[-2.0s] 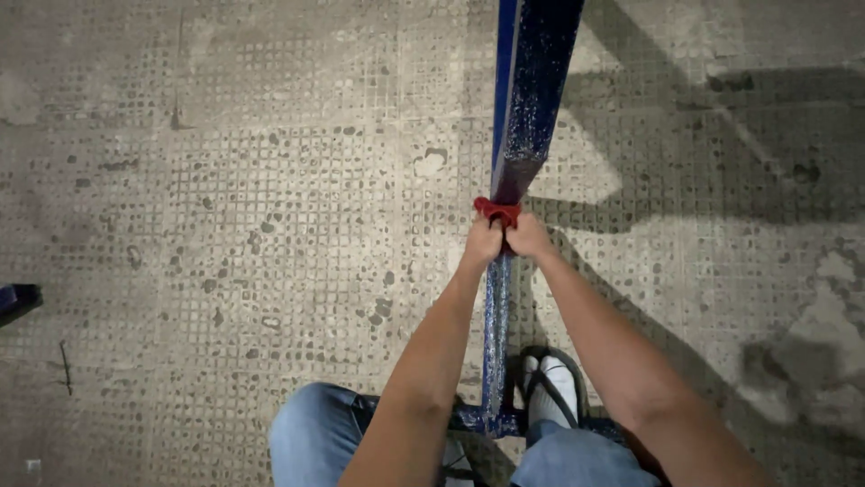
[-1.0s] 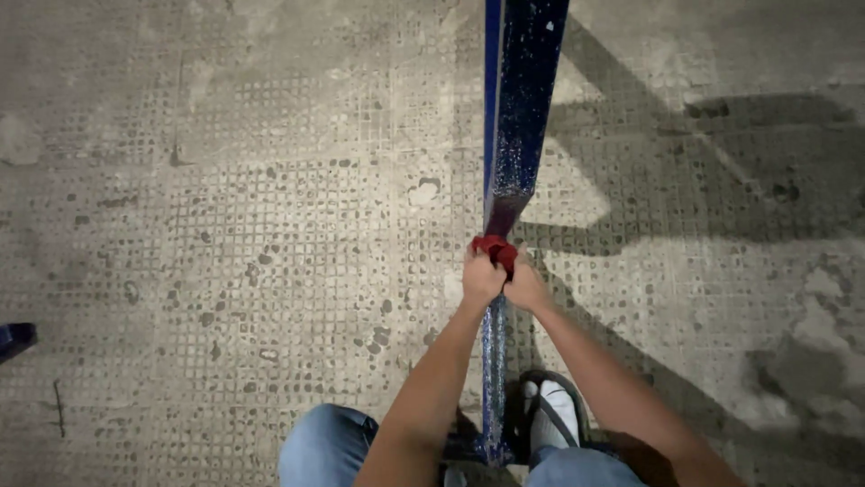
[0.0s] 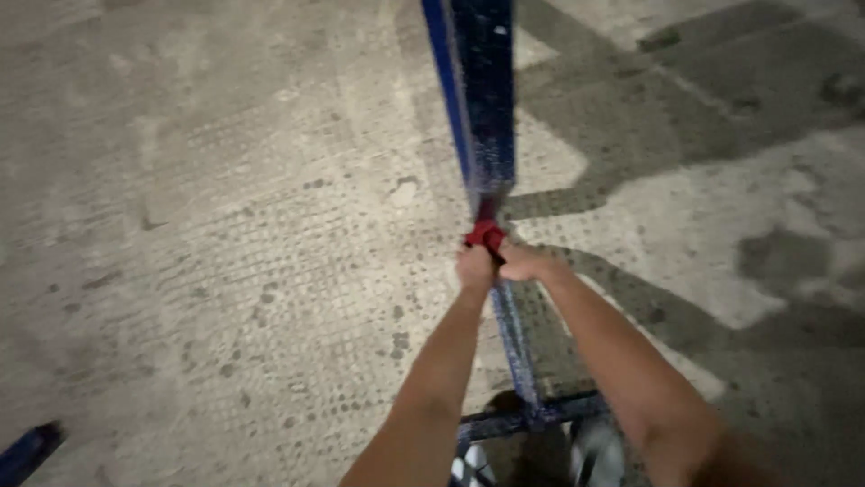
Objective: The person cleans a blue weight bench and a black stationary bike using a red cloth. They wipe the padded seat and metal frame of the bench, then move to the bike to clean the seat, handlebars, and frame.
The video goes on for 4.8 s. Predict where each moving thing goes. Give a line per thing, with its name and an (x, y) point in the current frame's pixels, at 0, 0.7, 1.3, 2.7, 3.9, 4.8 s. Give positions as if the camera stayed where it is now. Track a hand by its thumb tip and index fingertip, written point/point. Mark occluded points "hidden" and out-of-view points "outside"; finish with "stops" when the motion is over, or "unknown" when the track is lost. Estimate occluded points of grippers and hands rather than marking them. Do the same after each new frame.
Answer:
red cloth: (487, 237) (485, 295) (489, 295) (515, 376) (531, 422) (533, 404)
left hand: (483, 259)/(478, 258) (478, 298)/(472, 284) (487, 297)/(486, 289) (524, 398)/(503, 367) (520, 445)/(517, 408) (529, 425)/(522, 386)
right hand: (505, 278)/(506, 270) (506, 324)/(493, 318) (499, 320)/(493, 309) (512, 412)/(524, 400) (534, 442)/(536, 427) (537, 433)/(542, 404)

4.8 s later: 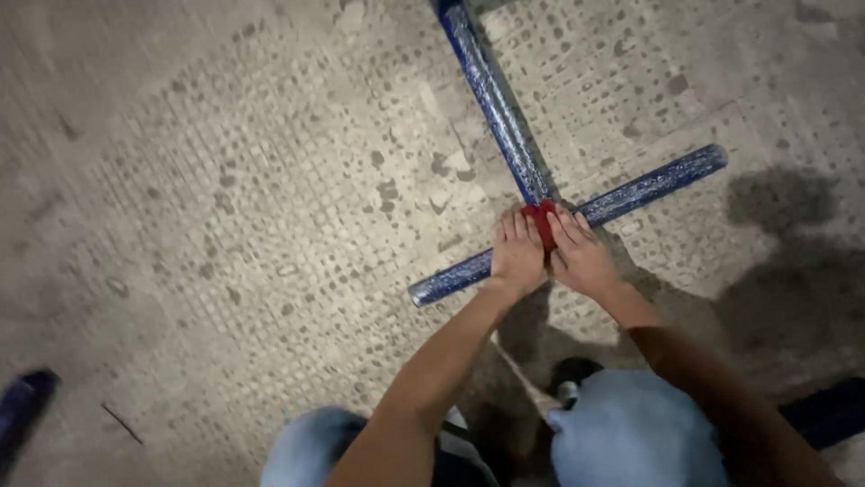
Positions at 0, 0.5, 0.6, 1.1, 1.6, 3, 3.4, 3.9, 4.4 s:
red cloth: (542, 223) (472, 273) (492, 258) (423, 278) (609, 215) (634, 187) (644, 175) (653, 172) (674, 158)
left hand: (542, 252)/(527, 212) (475, 297)/(460, 263) (494, 280)/(481, 250) (426, 299)/(412, 272) (598, 241)/(595, 206) (596, 224)/(599, 184) (587, 236)/(580, 201) stops
right hand: (552, 252)/(553, 212) (484, 302)/(482, 262) (504, 291)/(504, 252) (434, 303)/(431, 272) (613, 244)/(619, 222) (625, 213)/(637, 187) (649, 189)/(657, 173) (654, 186)/(662, 175) (681, 171)/(680, 163)

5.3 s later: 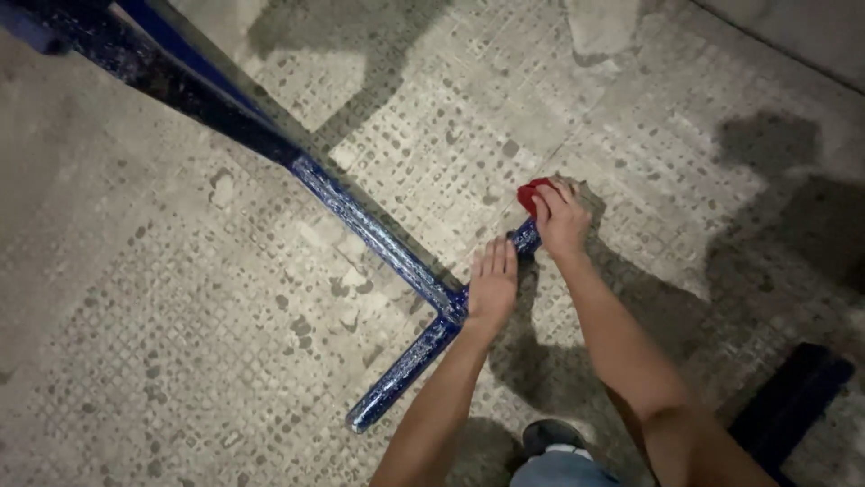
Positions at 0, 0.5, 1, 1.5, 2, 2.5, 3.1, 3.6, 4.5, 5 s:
red cloth: (534, 195) (541, 198) (540, 186) (538, 195) (542, 185) (534, 188) (538, 185) (539, 200) (556, 203) (554, 204)
left hand: (507, 274)/(507, 241) (509, 269)/(510, 229) (507, 269)/(511, 231) (507, 275)/(510, 230) (511, 265)/(511, 228) (508, 264)/(508, 225) (512, 263)/(511, 226) (518, 271)/(517, 230) (528, 284)/(526, 228) (529, 289)/(526, 228)
right hand: (536, 194)/(541, 184) (547, 207)/(551, 197) (544, 185)/(548, 176) (545, 200)/(549, 192) (549, 183)/(554, 176) (542, 189)/(547, 182) (546, 191)/(553, 183) (546, 199)/(552, 191) (565, 206)/(569, 197) (566, 206)/(570, 195)

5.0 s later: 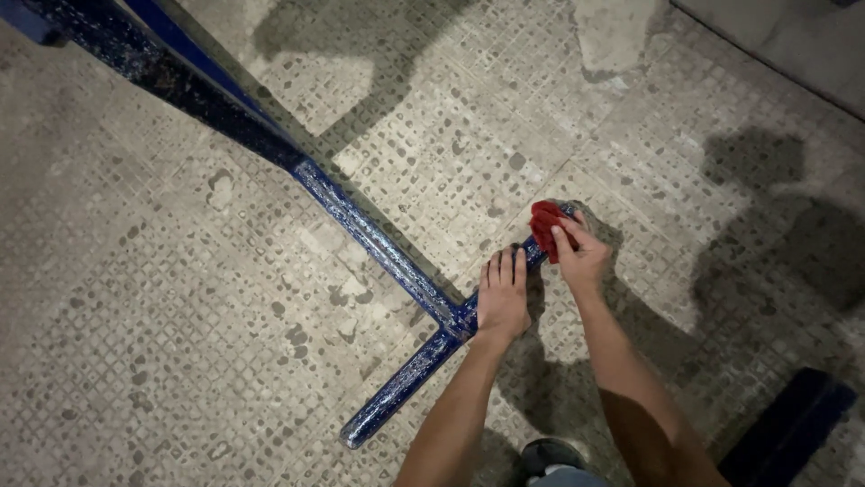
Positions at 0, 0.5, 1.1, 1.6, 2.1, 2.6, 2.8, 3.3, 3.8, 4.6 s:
red cloth: (546, 226) (536, 217) (549, 222) (541, 216) (530, 235) (503, 270) (455, 304) (431, 307) (410, 286) (447, 313)
left hand: (520, 310)/(517, 248) (533, 301)/(516, 247) (519, 304)/(513, 247) (515, 294)/(511, 248) (513, 288)/(512, 252) (487, 322)/(468, 293) (457, 332)/(445, 308) (432, 331)/(409, 304) (436, 331)/(395, 305) (450, 329)/(403, 302)
right hand: (557, 227)/(561, 217) (543, 214)/(547, 206) (560, 223)/(566, 212) (551, 216)/(557, 206) (537, 243)/(543, 231) (509, 281)/(514, 270) (459, 317)/(459, 303) (448, 327)/(434, 313) (421, 313)/(412, 295) (466, 342)/(452, 327)

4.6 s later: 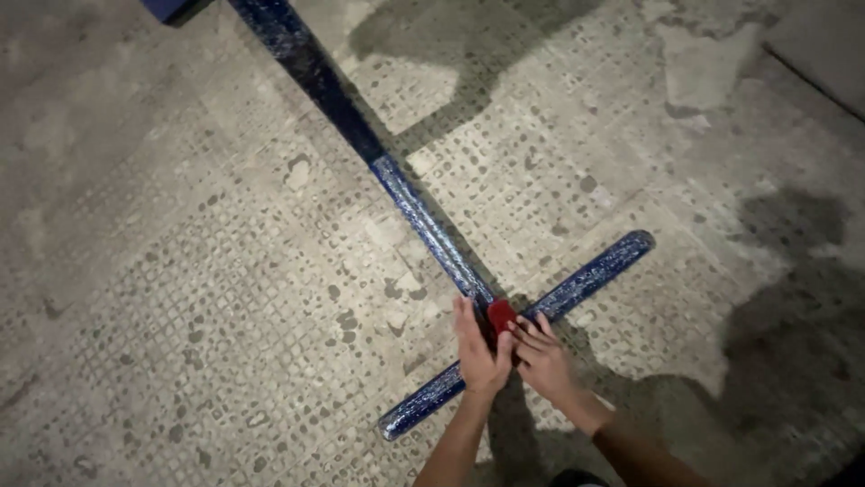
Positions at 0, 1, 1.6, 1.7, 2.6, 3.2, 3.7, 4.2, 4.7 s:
red cloth: (501, 318) (502, 312) (497, 332) (500, 338) (480, 290) (194, 454) hidden hidden hidden
left hand: (506, 331)/(465, 301) (473, 320)/(460, 300) (458, 334)/(449, 320) (461, 335)/(455, 322) (476, 277)/(473, 262) (105, 434)/(139, 405) unknown
right hand: (516, 347)/(505, 331) (503, 333)/(498, 318) (508, 348)/(501, 332) (511, 356)/(504, 340) (503, 291)/(490, 277) (259, 390)/(256, 372) unknown

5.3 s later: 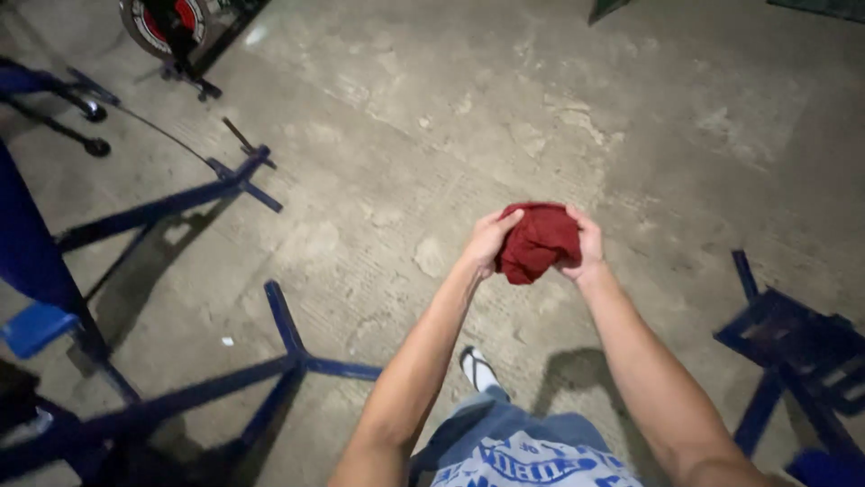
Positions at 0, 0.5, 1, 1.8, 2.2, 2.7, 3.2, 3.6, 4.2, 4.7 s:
red cloth: (539, 241) (473, 126) outside outside outside outside outside outside outside outside
left hand: (519, 212)/(528, 212) (451, 99)/(462, 102) outside outside outside outside outside outside outside outside
right hand: (569, 206)/(545, 204) (496, 105)/(477, 107) outside outside outside outside outside outside outside outside

